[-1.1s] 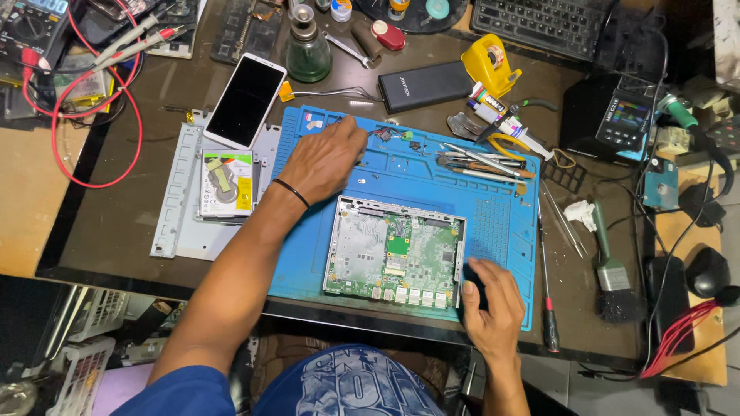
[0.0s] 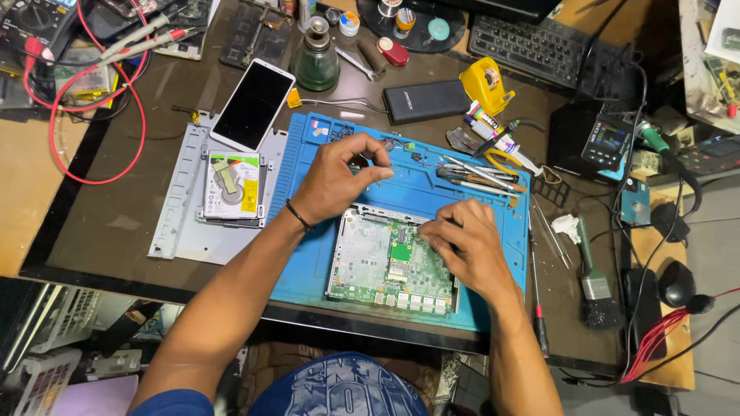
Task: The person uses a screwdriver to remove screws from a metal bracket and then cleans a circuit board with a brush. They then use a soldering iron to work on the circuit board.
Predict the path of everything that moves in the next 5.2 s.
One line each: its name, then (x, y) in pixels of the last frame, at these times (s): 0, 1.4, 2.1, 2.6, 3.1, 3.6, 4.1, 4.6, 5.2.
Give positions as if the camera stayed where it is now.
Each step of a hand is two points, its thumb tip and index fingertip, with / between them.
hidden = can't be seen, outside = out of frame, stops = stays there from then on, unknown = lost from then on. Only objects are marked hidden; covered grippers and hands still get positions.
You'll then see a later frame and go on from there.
left hand: (393, 168)/(390, 162) (360, 172)/(358, 173) (362, 177)/(358, 171) (408, 190)/(399, 195) (395, 178)/(396, 183) (364, 138)/(360, 145) (352, 161)/(352, 157) (354, 166)/(353, 169) (355, 162)/(352, 166)
right hand: (426, 233)/(424, 235) (424, 232)/(442, 240) (437, 224)/(448, 230) (414, 208)/(411, 197) (405, 220)/(404, 226) (404, 231)/(407, 236) (386, 227)/(406, 231) (396, 230)/(403, 231) (400, 229)/(402, 233)

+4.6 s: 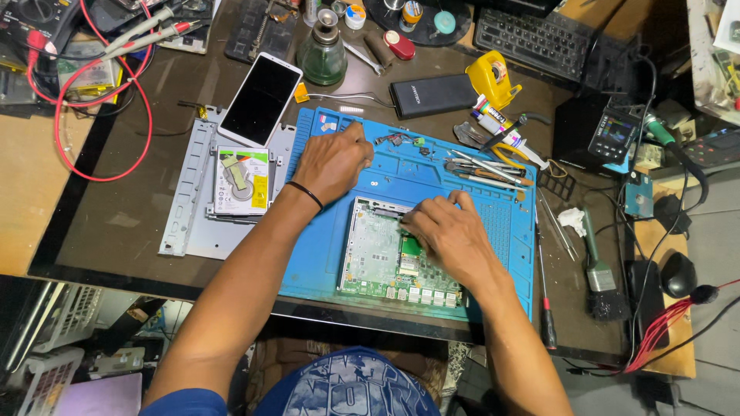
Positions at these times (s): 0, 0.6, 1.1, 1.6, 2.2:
left hand: (363, 162)/(362, 164) (364, 157)/(360, 162) (360, 153)/(362, 161) (360, 156)/(359, 163) (378, 152)/(369, 154)
right hand: (408, 225)/(415, 226) (411, 224)/(413, 228) (424, 227)/(421, 227) (428, 235)/(418, 235) (414, 230)/(418, 231)

